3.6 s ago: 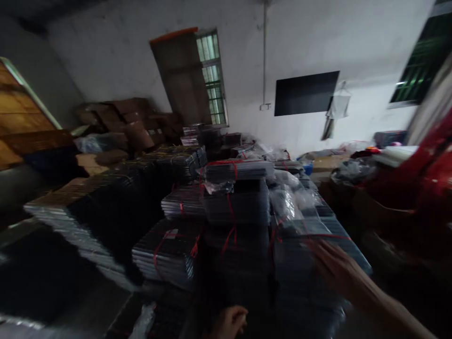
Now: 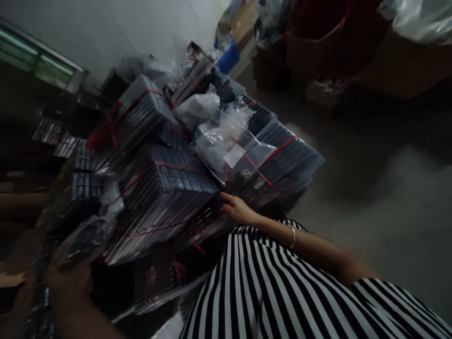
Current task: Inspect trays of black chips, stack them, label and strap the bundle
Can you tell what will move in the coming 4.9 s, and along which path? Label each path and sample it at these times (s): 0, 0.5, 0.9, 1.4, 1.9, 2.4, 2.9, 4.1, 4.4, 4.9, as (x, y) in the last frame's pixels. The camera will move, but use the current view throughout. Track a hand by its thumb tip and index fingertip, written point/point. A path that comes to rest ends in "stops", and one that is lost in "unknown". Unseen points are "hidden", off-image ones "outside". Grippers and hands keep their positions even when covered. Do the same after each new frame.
knotted clear plastic bag of dark parts: hidden (91, 235) (90, 234) (92, 233) (87, 237) (72, 242) (10, 293) (24, 289) (69, 260) (95, 257)
right hand: (224, 207)/(217, 194) (214, 204)/(212, 193) (209, 191)/(210, 187) (210, 192)/(199, 175) (210, 193)/(193, 184) (185, 191)/(188, 186) (118, 197)/(111, 203) (122, 210)/(112, 216) (93, 218)/(110, 211) (117, 232)/(111, 212)

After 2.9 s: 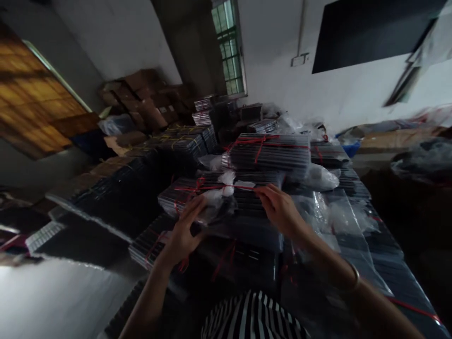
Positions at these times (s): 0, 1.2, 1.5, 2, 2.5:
knotted clear plastic bag of dark parts: (213, 203) (217, 207) (223, 206) (227, 215) (217, 217)
left hand: (208, 226)/(204, 199) (217, 225)/(210, 208) (227, 232)/(229, 219) (218, 185)/(227, 176) (223, 183)/(227, 187)
right hand: (261, 195)/(250, 192) (248, 200)/(236, 195) (230, 187)/(233, 189) (223, 205)/(227, 188) (225, 206)/(223, 201)

